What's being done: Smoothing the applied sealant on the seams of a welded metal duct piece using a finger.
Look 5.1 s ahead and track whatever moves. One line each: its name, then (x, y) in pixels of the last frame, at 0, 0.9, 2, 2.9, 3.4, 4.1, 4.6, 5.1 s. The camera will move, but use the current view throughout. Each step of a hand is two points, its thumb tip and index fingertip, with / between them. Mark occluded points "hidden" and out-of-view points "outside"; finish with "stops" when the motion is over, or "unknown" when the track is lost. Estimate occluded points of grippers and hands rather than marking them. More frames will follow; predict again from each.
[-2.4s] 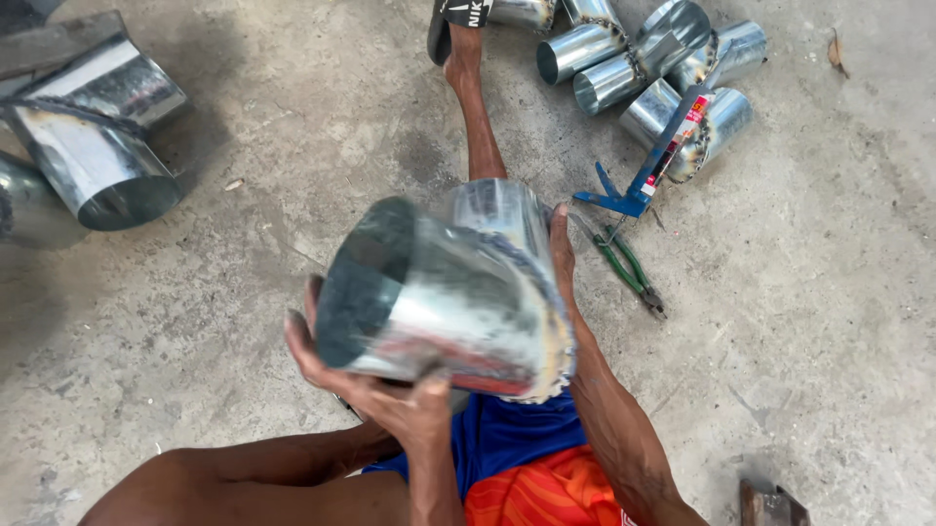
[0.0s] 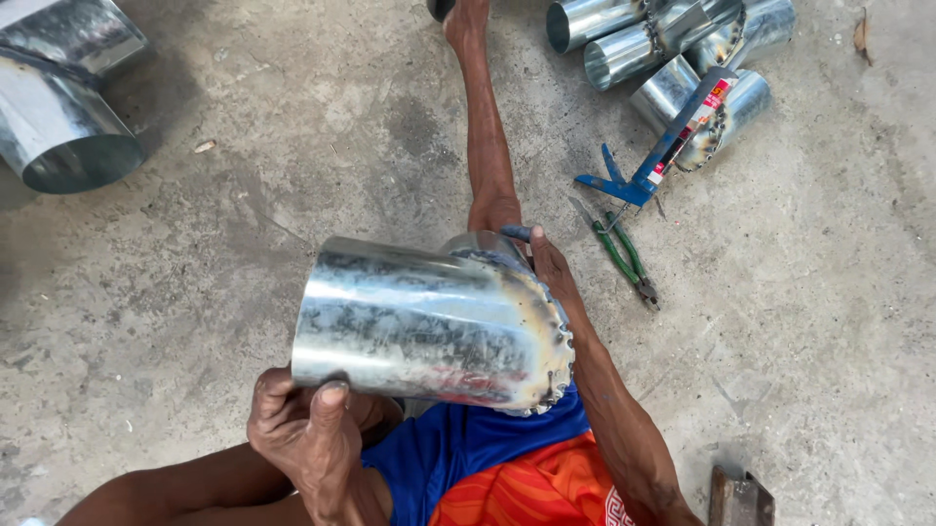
welded galvanized metal duct elbow: (446, 321) (380, 295) (356, 256) (367, 274) (361, 280) (382, 282) (379, 294) (390, 301)
blue caulking gun with sealant cartridge: (676, 139) (676, 139) (676, 139) (663, 151) (672, 175) (631, 263) (570, 290) (563, 290)
left hand: (336, 395)/(304, 391) (275, 334)/(285, 352) (290, 311)/(303, 315) (306, 323)/(299, 324) (327, 331)/(313, 337) (341, 335)/(314, 333) (319, 347)/(302, 344) (353, 327)/(335, 314)
right hand: (539, 237)/(504, 240) (484, 216)/(494, 196) (642, 192)/(664, 204) (625, 191)/(638, 192) (674, 222)/(706, 212) (676, 360)/(699, 315) (637, 387)/(652, 332) (630, 393)/(647, 338)

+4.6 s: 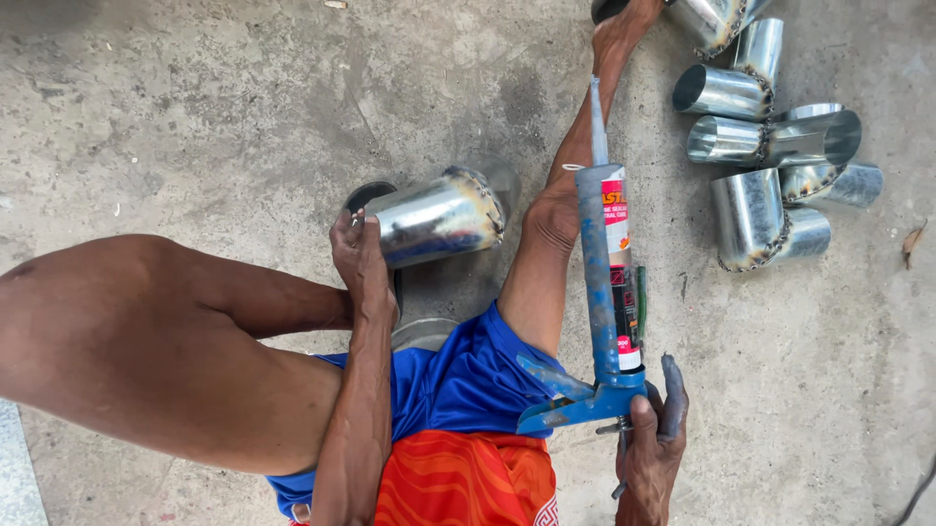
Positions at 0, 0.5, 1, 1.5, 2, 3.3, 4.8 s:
welded galvanized metal duct elbow: (442, 213) (445, 226) (439, 230) (439, 230) (439, 230) (446, 226) (471, 191)
blue caulking gun with sealant cartridge: (614, 300) (607, 296) (601, 300) (620, 328) (638, 359) (688, 363) (615, 352)
left hand: (370, 227)/(350, 217) (407, 227)/(390, 210) (565, 301)/(556, 260) (619, 285)/(629, 298) (633, 323)/(676, 348) (402, 221)/(358, 224) (441, 197)/(385, 190)

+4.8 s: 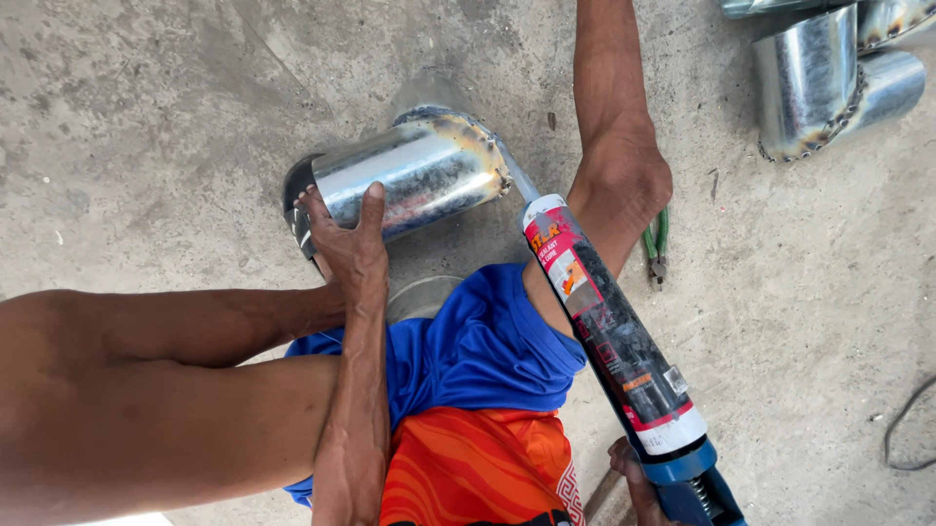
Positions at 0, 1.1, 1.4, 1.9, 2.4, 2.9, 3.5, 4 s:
left hand: (378, 195)/(316, 188) (385, 200)/(318, 193) (383, 198)/(316, 194) (385, 196)/(316, 193) (386, 196)/(316, 195) (385, 196)/(318, 188) (385, 192)/(342, 174) (385, 191)/(353, 180)

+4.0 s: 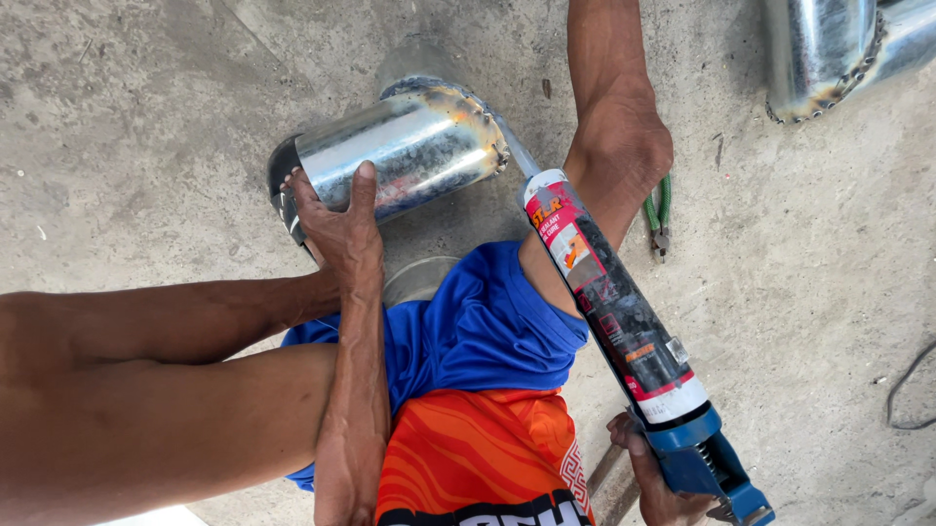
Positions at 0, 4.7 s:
blue caulking gun with sealant cartridge: (620, 313) (583, 327)
right hand: (635, 440)/(628, 443) outside

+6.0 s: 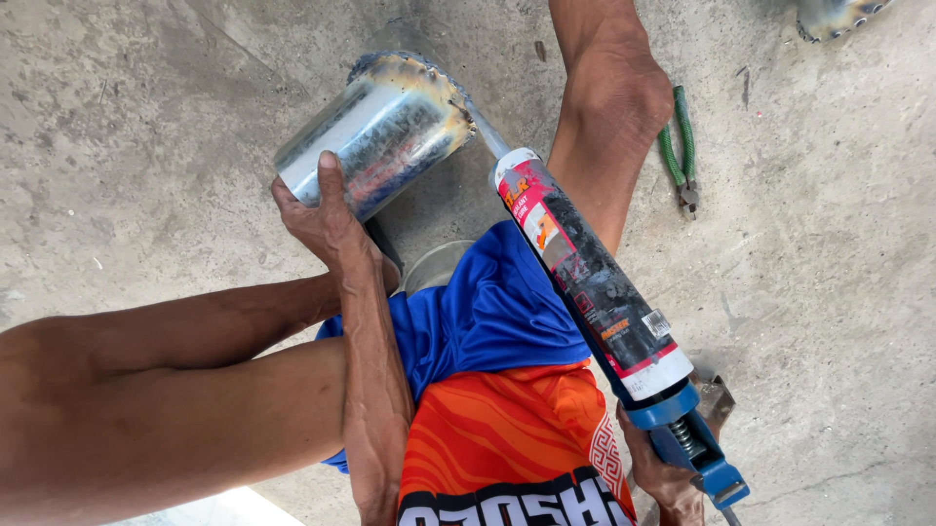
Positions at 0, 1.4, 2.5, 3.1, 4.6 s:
welded galvanized metal duct elbow: (385, 129) (380, 124) (374, 112) stops
blue caulking gun with sealant cartridge: (600, 291) (614, 299) (558, 321) (560, 321) (564, 315)
left hand: (326, 165)/(275, 182) (290, 158)/(293, 166) (264, 142)/(287, 163) stops
right hand: (628, 421)/(627, 416) (638, 421)/(632, 413) (613, 446)/(634, 446) (603, 442)/(628, 439) (615, 420)/(680, 459)

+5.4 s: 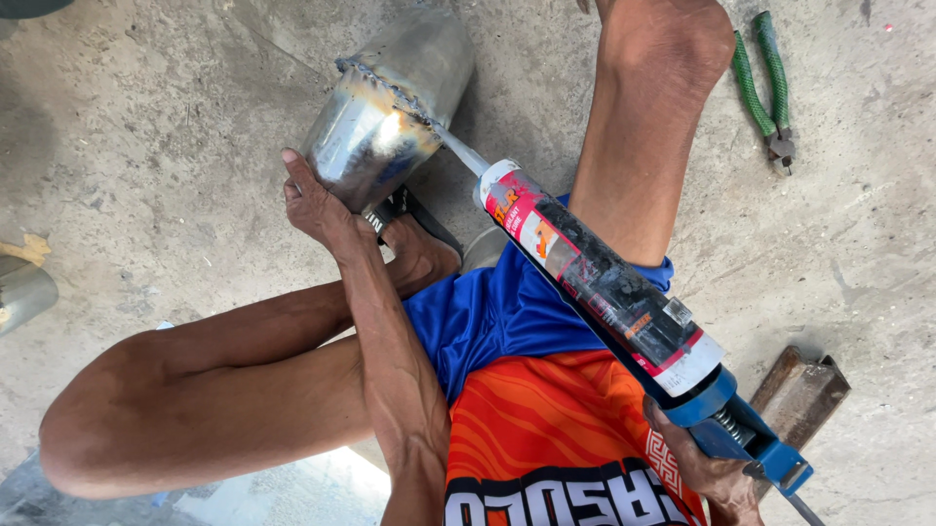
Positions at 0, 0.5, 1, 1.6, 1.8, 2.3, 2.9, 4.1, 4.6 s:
blue caulking gun with sealant cartridge: (614, 292) (611, 292) (612, 293) (610, 293) (604, 292) (618, 305) (633, 282) (633, 291) (638, 291)
right hand: (654, 419)/(659, 412) (687, 421)/(643, 408) (668, 419)/(651, 408) (668, 420)/(657, 410) (646, 428)/(642, 418) (683, 406)/(759, 461) (677, 425)/(706, 420) (676, 430)/(736, 425) (684, 433)/(778, 456)

